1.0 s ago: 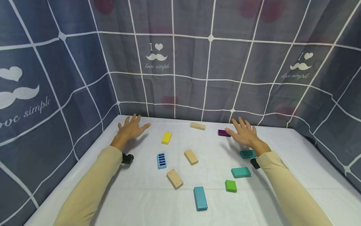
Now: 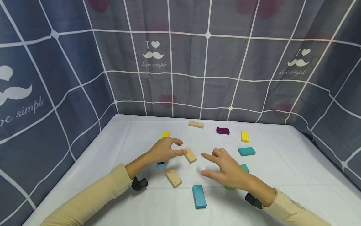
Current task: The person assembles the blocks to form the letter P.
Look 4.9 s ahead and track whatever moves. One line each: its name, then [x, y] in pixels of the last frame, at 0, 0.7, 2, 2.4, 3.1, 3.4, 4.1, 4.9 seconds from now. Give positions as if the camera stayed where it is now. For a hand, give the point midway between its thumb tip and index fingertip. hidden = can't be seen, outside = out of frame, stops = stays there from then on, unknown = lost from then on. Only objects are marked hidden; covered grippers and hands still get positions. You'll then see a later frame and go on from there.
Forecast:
plain wooden block: [173, 178] [173, 178] [174, 176] [175, 175] [178, 175] [189, 173] [197, 174] [197, 175]
left hand: [183, 149] [179, 172] [173, 180] [172, 179] [176, 178] [188, 175] [195, 176] [195, 177]
right hand: [201, 165] [198, 189] [200, 199] stops

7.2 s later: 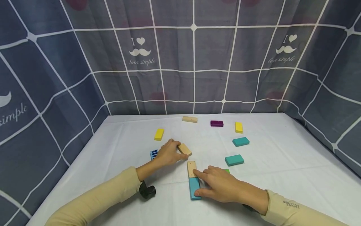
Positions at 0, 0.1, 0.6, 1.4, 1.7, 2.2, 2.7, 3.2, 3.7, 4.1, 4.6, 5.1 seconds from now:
plain wooden block: [184, 149] [185, 149] [189, 152] stops
blue striped block: [154, 154] [154, 154] [154, 154] [154, 154] [154, 154] [154, 154] [154, 154] [154, 154] [155, 156] [159, 151] [181, 138] [189, 142]
left hand: [183, 152] [183, 152] [187, 153] [189, 155] [189, 154] [189, 154] [180, 147] [157, 153] [153, 158] [157, 152] [180, 140] [188, 143]

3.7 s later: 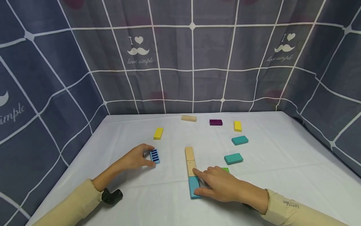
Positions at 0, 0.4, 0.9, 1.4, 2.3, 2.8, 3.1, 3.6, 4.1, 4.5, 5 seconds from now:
blue striped block: [155, 156] [159, 151] [181, 138] [188, 142] stops
yellow block: [159, 133] [159, 133] [159, 133] [159, 133] [159, 133] [159, 133] [159, 133] [159, 133] [159, 133] [172, 128] [185, 129]
left hand: [153, 158] [156, 152] [179, 139] [187, 142] [187, 143] [174, 127] [154, 124] [155, 132] [157, 133] [170, 128] [184, 129]

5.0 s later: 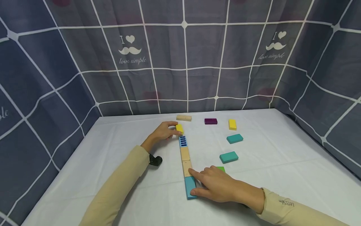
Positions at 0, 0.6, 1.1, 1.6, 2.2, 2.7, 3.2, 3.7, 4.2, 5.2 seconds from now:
left hand: [178, 129] [180, 131] [179, 131] [179, 131] [179, 131] [180, 130] [185, 149] [186, 152] stops
right hand: [188, 184] [188, 184] [188, 184] [189, 184] [189, 184] [188, 183] [189, 183] [189, 183] [185, 161] [187, 117]

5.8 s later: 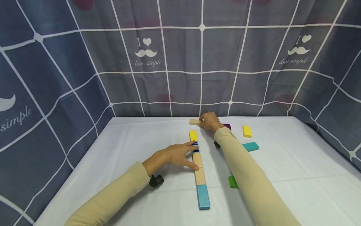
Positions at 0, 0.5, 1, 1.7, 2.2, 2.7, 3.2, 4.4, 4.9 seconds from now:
plain wooden block: [196, 122] [204, 126] [203, 130] [201, 130] [200, 130] [199, 130] [199, 129] [204, 129] [204, 129]
right hand: [199, 123] [207, 126] [206, 130] [204, 130] [193, 131] [193, 134] [195, 131] [225, 125] [225, 127]

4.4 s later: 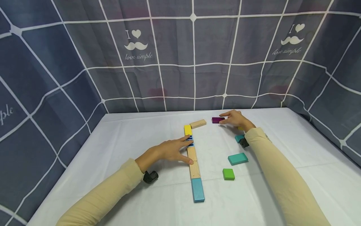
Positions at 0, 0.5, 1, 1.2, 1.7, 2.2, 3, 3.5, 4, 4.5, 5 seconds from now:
yellow block: [240, 129] [240, 129] [240, 129] [240, 129] [240, 129] [240, 129] [242, 124] [228, 127] stops
right hand: [220, 119] [219, 121] [217, 123] [215, 123] [214, 122] [233, 121] [241, 125] [227, 128] stops

